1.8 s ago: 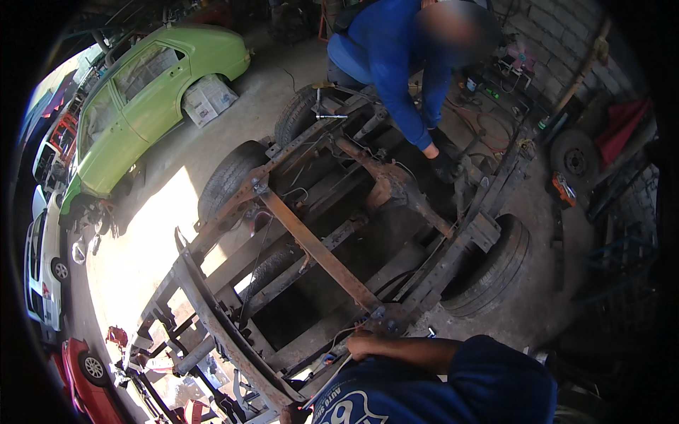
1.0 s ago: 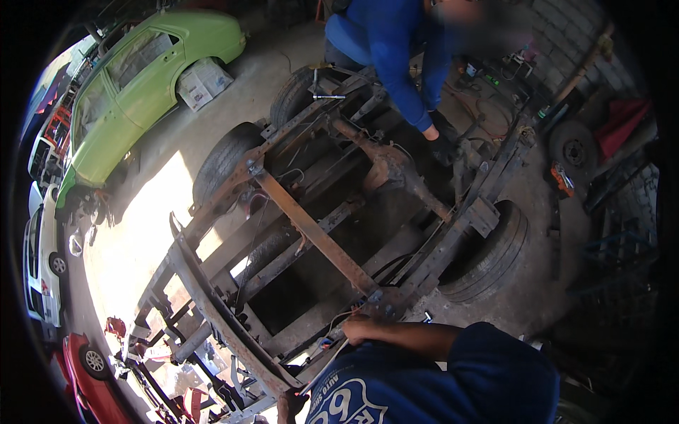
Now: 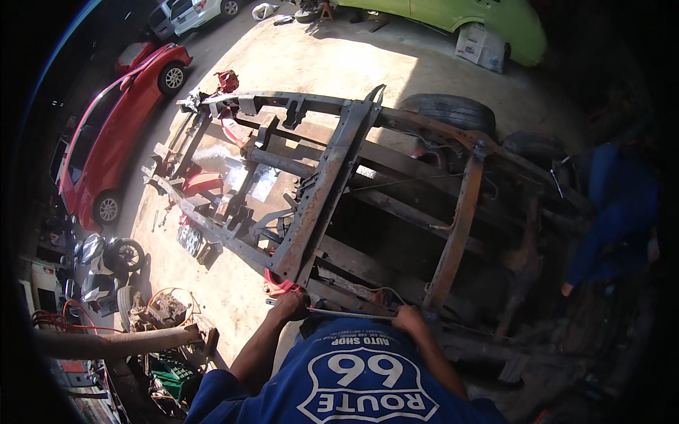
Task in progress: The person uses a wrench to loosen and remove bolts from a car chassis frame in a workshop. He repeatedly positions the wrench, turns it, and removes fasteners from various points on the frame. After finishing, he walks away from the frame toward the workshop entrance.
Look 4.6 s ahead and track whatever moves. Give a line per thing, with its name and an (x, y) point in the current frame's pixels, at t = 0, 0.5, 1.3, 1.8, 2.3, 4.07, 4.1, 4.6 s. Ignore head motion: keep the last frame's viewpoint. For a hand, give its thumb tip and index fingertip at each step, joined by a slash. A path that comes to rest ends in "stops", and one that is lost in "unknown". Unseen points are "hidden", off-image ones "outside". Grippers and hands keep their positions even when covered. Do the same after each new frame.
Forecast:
long chrome socket wrench (breaker bar): (350, 314) (352, 316) (350, 303) (348, 296) (351, 303) (305, 148) (306, 148) (309, 143)
left hand: (305, 312)/(304, 307) (308, 308)/(310, 302) (303, 285)/(307, 282) (302, 280)/(299, 277) (307, 282)/(306, 278) (263, 151)/(261, 150) (263, 150)/(261, 149) (273, 140)/(272, 140)
right hand: (393, 323)/(398, 318) (395, 327)/(398, 315) (394, 327)/(399, 317) (387, 318)/(394, 312) (395, 325)/(405, 316) (366, 156)/(372, 156) (365, 155)/(371, 155) (358, 151)/(365, 154)

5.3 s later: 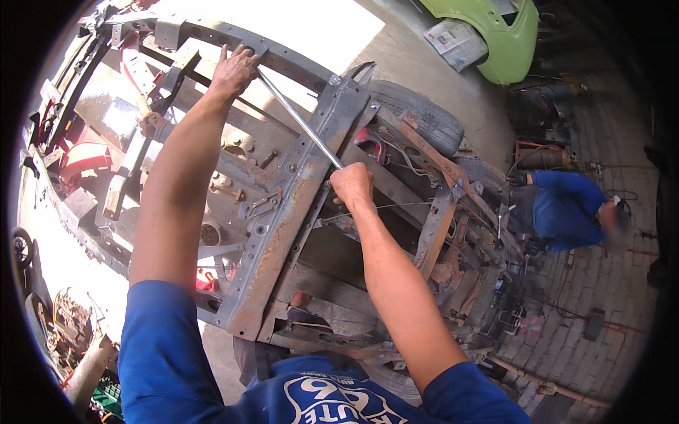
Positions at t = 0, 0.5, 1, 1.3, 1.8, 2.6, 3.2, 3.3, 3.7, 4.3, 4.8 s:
long chrome socket wrench (breaker bar): (298, 119) (267, 146) (260, 192) (263, 187) (260, 193) (335, 248) (380, 210) (386, 184) (315, 119) (360, 272) (395, 169)
left hand: (252, 67)/(255, 59) (205, 136)/(193, 129) (210, 215)/(183, 218) (208, 209)/(181, 210) (201, 223)/(175, 231) (360, 303)/(344, 310) (276, 225)/(263, 218) (275, 230)/(261, 218) (285, 239)/(268, 225) (269, 234)/(259, 224) (270, 235)/(257, 228)
right hand: (341, 177)/(342, 181) (345, 176)/(345, 180) (342, 184)/(340, 177) (341, 180)/(337, 174) (328, 179)/(326, 173) (364, 305)/(340, 304) (438, 244)/(434, 245) (451, 193)/(448, 193) (293, 59)/(297, 50) (350, 341)/(356, 334) (457, 168)/(449, 168)

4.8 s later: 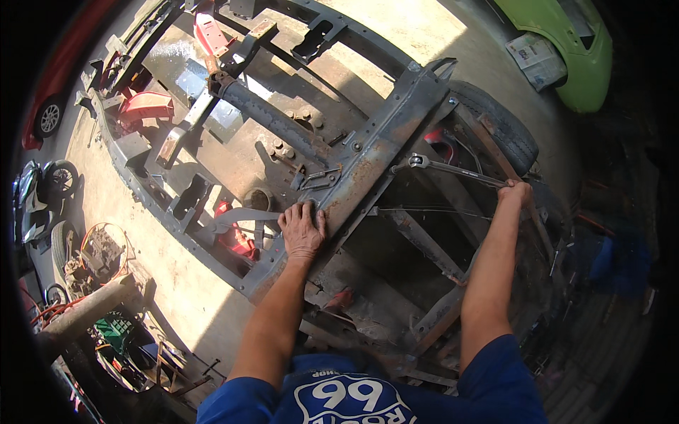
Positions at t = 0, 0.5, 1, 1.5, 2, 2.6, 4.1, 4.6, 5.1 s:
long chrome socket wrench (breaker bar): (465, 174) (469, 170) (427, 105) (354, 244) (467, 205) (318, 25) (330, 249) (468, 228) (470, 125)
right hand: (527, 187)/(520, 185) (532, 156)/(527, 160) (425, 16)/(434, 18) (268, 322)/(271, 316) (513, 260)/(510, 247) (314, 35)/(322, 25) (252, 299)/(259, 300) (508, 292)/(505, 283) (490, 68)/(495, 70)

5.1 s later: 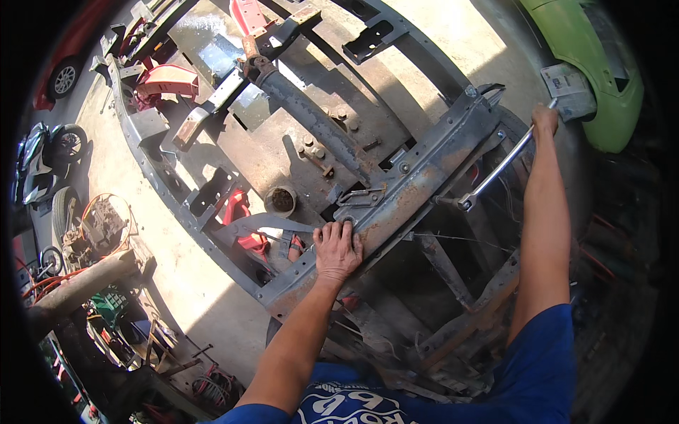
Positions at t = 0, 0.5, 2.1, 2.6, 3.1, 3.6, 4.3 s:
long chrome socket wrench (breaker bar): (509, 158) (380, 274) (408, 292) (491, 260) (498, 145) (393, 284) (509, 197)
left hand: (356, 238)/(348, 223) (353, 229)/(345, 221) (340, 235)/(336, 224) (324, 240)/(316, 232) (341, 257)/(331, 243) (337, 250)/(328, 238) (328, 254)/(320, 241)
right hand: (540, 106)/(543, 108) (282, 330)/(283, 322) (310, 349)/(313, 345) (510, 315)/(512, 311) (524, 92)/(522, 99) (312, 342)/(318, 334) (565, 209)/(564, 207)

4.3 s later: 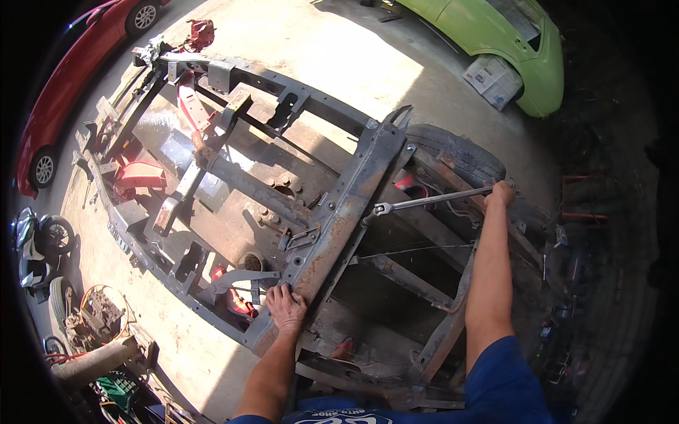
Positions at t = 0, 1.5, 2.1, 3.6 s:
long chrome socket wrench (breaker bar): (443, 197) (432, 183) (339, 293) (354, 281)
left hand: (295, 296)/(286, 286) (293, 299)/(284, 290) (292, 292)/(284, 285) (376, 229)/(369, 217)
right hand: (500, 182)/(500, 181) (468, 138)/(466, 138) (286, 358)/(283, 354) (324, 287)/(337, 272)

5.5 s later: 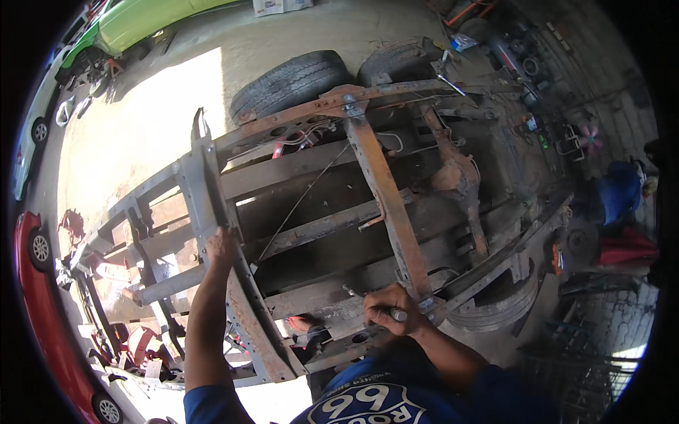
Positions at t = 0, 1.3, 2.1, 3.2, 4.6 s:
long chrome socket wrench (breaker bar): (376, 304) (365, 303) (308, 338) (243, 259) (257, 261)
left hand: (232, 238)/(228, 233) (234, 266)/(233, 272) (215, 325)/(211, 331) (166, 226)/(184, 231) (179, 244)/(192, 251)
right hand: (366, 313)/(374, 318) (372, 290)/(377, 301) (318, 331)/(331, 335) (323, 264)/(309, 262) (351, 230)/(334, 240)

